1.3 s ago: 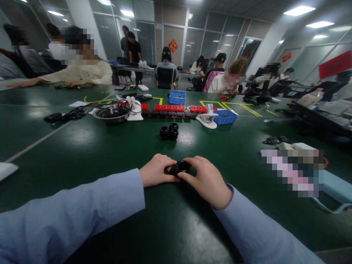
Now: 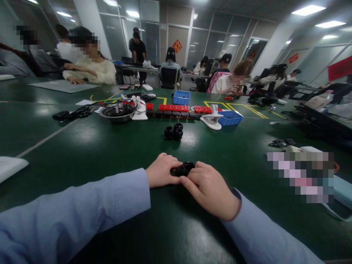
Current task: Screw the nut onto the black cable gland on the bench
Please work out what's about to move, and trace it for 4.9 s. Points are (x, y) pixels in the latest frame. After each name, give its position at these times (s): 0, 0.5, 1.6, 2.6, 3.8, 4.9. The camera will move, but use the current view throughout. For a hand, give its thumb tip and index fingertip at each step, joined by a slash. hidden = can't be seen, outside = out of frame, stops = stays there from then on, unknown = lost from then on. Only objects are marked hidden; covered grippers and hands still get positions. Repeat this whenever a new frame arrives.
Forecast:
right hand: (180, 176)/(188, 189) (193, 158)/(192, 157) (186, 175)/(188, 164) (184, 176)/(188, 159) (186, 174)/(188, 167) (187, 174)/(191, 166)

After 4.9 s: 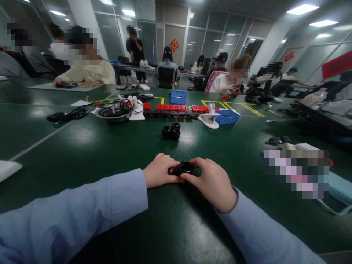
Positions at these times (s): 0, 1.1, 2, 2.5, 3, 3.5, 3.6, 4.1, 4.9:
black gland nut: (186, 167) (186, 167) (187, 169) (185, 168) (185, 169) (181, 164) stops
left hand: (185, 181)/(175, 174) (184, 180)/(175, 174) (184, 181)/(178, 174) (185, 182)/(177, 174) (184, 182)/(177, 173) (177, 172)/(176, 168) (175, 171)/(177, 166) (171, 173)/(177, 166) (175, 174)/(178, 167)
right hand: (184, 174)/(189, 166) (180, 168)/(183, 164) (194, 156)/(195, 147) (187, 161)/(188, 154) (182, 177)/(180, 161) (178, 170)/(177, 157) (177, 170)/(176, 156) (174, 173)/(173, 155) (174, 174)/(175, 157)

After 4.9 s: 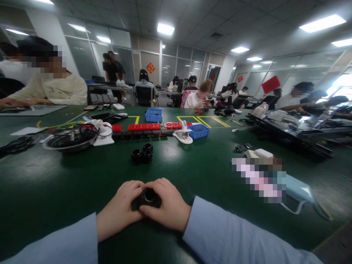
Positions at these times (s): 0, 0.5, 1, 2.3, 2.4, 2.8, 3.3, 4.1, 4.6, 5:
black gland nut: (149, 196) (148, 197) (148, 197) (162, 185) (164, 181) (162, 188) (163, 193) (160, 187) (163, 184) (165, 187)
right hand: (140, 211)/(141, 188) (140, 212)/(140, 187) (140, 212)/(142, 189) (159, 193)/(159, 178) (159, 185)/(161, 173) (158, 197)/(160, 192) (159, 202)/(162, 197) (163, 195)/(158, 192) (157, 190)/(167, 191) (157, 195)/(164, 194)

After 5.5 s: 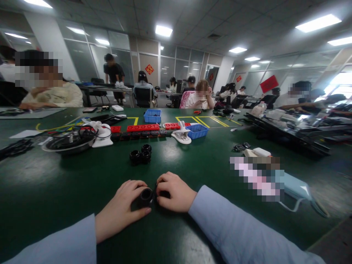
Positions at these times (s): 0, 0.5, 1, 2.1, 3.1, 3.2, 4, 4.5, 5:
black cable gland body: (145, 197) (146, 196) (146, 195) (184, 161) (216, 144) stops
left hand: (149, 208)/(150, 194) (150, 208)/(150, 195) (149, 208)/(150, 193) (142, 197)/(141, 172) (144, 197)/(145, 173) (145, 200)/(147, 176) (146, 200)/(149, 177) stops
right hand: (156, 200)/(158, 197) (152, 195)/(154, 183) (147, 203)/(146, 184) (183, 161)/(185, 157) (214, 143)/(218, 142) (214, 143)/(218, 141) (196, 146)/(201, 136) (143, 214)/(146, 177) (155, 208)/(147, 189)

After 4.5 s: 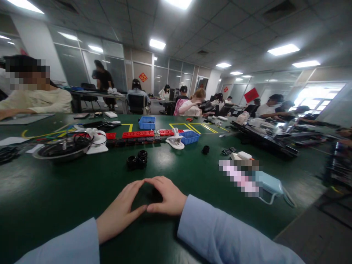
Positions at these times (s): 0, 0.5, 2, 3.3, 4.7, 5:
black gland nut: (155, 196) (155, 197) hidden (216, 143) (207, 148) (207, 148)
right hand: (142, 213)/(144, 180) (152, 209)/(145, 191) (153, 197)/(155, 202) (212, 141)/(216, 140) (171, 157)/(174, 150) (164, 165)/(168, 162)

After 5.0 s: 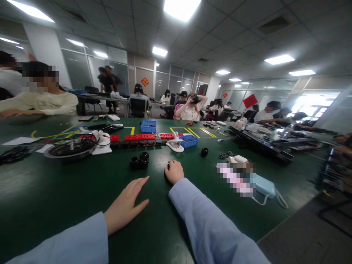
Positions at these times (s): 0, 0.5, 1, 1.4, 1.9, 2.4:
left hand: (147, 197)/(149, 177) (147, 201)/(152, 179) (155, 217)/(159, 190) unknown
right hand: (165, 166)/(168, 164) (159, 169)/(162, 167) (150, 146)/(151, 146) (141, 149)/(142, 151) (139, 152)/(139, 154) (140, 154)/(143, 156)

